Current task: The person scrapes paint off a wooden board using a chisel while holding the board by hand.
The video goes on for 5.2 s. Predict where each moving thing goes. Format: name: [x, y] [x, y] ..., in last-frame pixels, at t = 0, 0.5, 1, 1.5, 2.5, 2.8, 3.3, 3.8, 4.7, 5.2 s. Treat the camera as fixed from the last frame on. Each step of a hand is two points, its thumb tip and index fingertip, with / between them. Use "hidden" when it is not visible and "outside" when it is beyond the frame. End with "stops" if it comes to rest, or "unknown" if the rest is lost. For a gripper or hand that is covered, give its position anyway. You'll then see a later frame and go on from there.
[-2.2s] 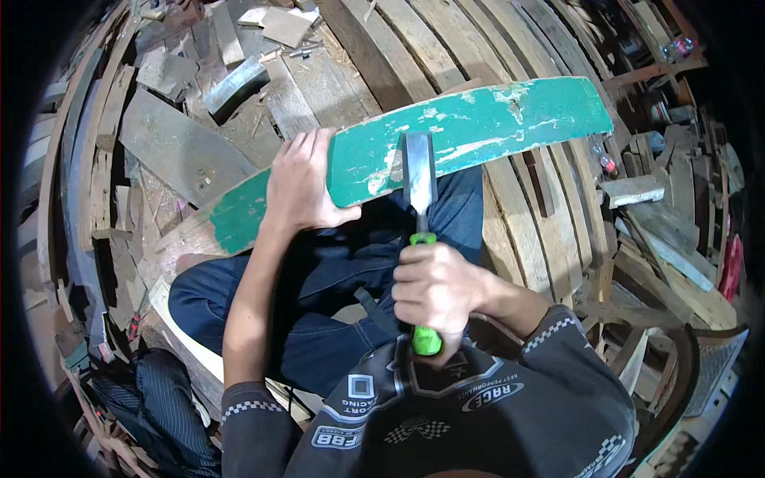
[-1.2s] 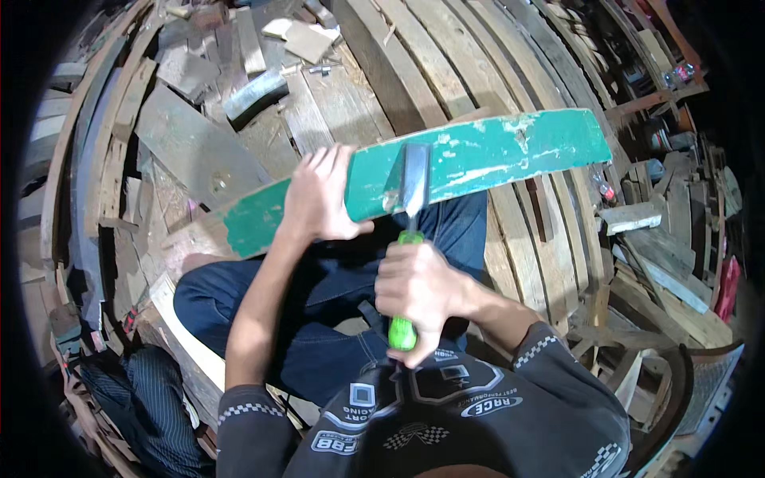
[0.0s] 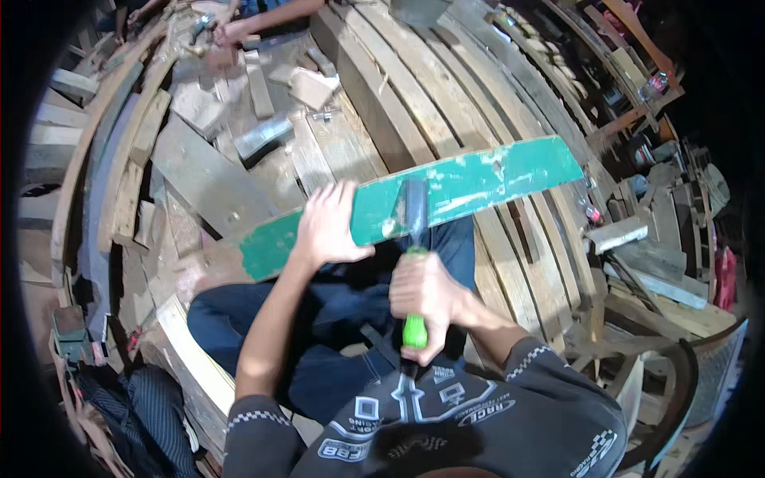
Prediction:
green-handled chisel: [416, 251] [409, 274] [416, 270] [414, 278] [415, 249] [411, 252] [414, 261] [419, 266] [415, 265] [404, 278]
right hand: [405, 346]/[414, 310] [403, 357]/[413, 323] [406, 351]/[415, 318] [412, 353]/[421, 322] [403, 353]/[411, 317] [400, 357]/[412, 318] [413, 356]/[415, 319] [425, 358]/[424, 324] [405, 352]/[414, 319] [404, 362]/[410, 328]

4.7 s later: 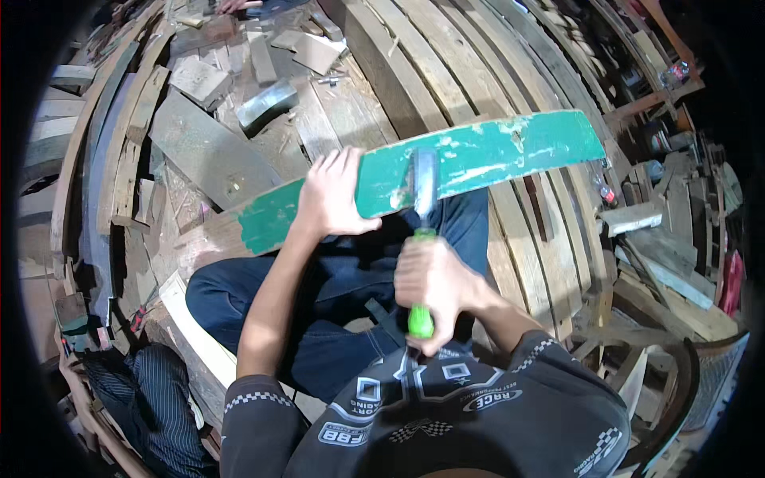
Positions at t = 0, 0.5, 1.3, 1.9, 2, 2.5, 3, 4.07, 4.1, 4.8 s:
green-handled chisel: [424, 234] [412, 248] [404, 241] [481, 141] [480, 142] [476, 147] [463, 149] [450, 164] stops
green painted wooden board: [392, 177] [396, 175] [402, 173] [408, 169] [406, 170] [406, 172] [396, 173] stops
left hand: [371, 212]/[360, 150] [368, 211]/[359, 151] [371, 215]/[357, 153] [393, 193]/[357, 156] [386, 174]/[348, 152] [376, 148]/[339, 130] [354, 149]/[338, 148] [397, 190]/[405, 158] [398, 193]/[409, 160] [391, 199]/[407, 169]
right hand: [411, 328]/[422, 292] [410, 338]/[417, 302] [401, 318]/[400, 286] [566, 196]/[508, 173] [567, 195]/[510, 174] [553, 216]/[496, 187] [520, 236]/[470, 196] [506, 218]/[472, 213] [506, 219]/[472, 214] [494, 229]/[465, 217]

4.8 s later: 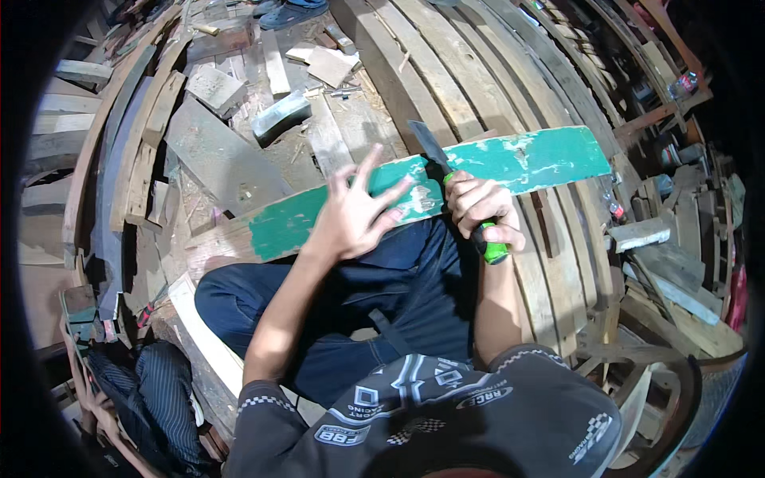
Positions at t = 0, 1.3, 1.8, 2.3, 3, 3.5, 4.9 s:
green-handled chisel: [452, 182] [462, 183] [457, 177] [454, 183] [454, 182] [438, 185] [423, 187]
left hand: [396, 214]/[412, 186] [383, 219]/[383, 181] [388, 221]/[386, 185] [402, 223]/[400, 185] [354, 170]/[345, 156] [359, 172]/[347, 169] [357, 172]/[346, 170]
right hand: [493, 246]/[466, 234] [492, 238]/[472, 228] [483, 235]/[467, 223] [483, 236]/[461, 226] [480, 241]/[460, 229] [445, 254]/[437, 231] [413, 252]/[421, 236]

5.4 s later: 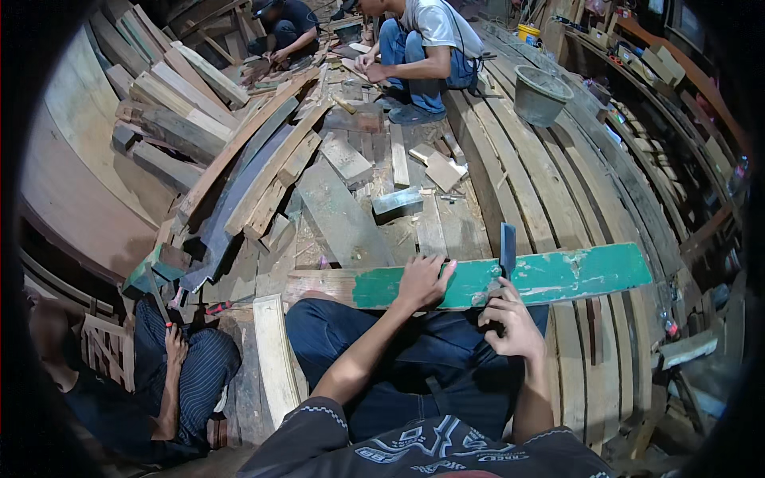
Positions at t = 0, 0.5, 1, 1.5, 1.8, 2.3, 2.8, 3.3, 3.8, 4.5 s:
green-handled chisel: [506, 281] [494, 292] [535, 304] [532, 322] [529, 322] [542, 321] [543, 319] [535, 328] [519, 328] [516, 331]
left hand: [454, 265]/[443, 261] [456, 264]/[446, 258] [456, 264]/[445, 262] [451, 264]/[441, 260] [457, 273]/[445, 255] [473, 319]/[457, 254] stops
right hand: [491, 333]/[489, 324] [512, 331]/[515, 294] [560, 331]/[567, 315] [557, 350]/[563, 328] [571, 372]/[550, 355] [585, 381]/[560, 356] [585, 377]/[558, 357] [565, 395]/[541, 371] [533, 402]/[515, 372] [524, 403]/[508, 371]

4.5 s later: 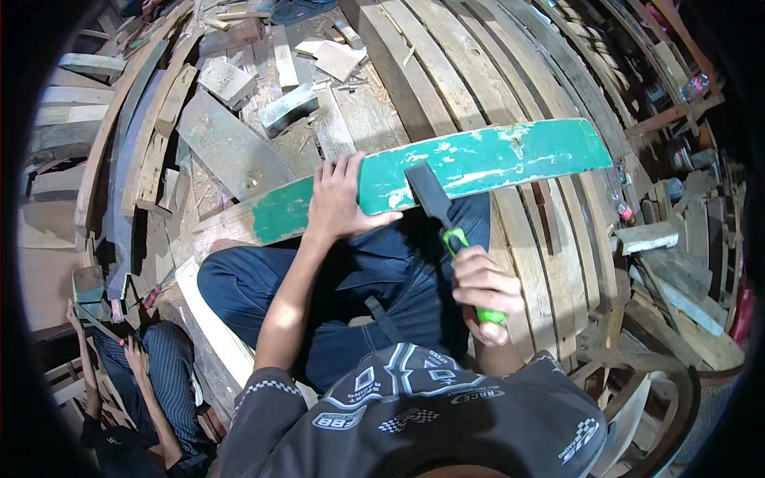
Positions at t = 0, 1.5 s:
green-handled chisel: [453, 239] [464, 226]
left hand: [394, 216]/[361, 153] [422, 253]/[357, 135]
right hand: [483, 332]/[453, 291] [498, 310]/[469, 276]

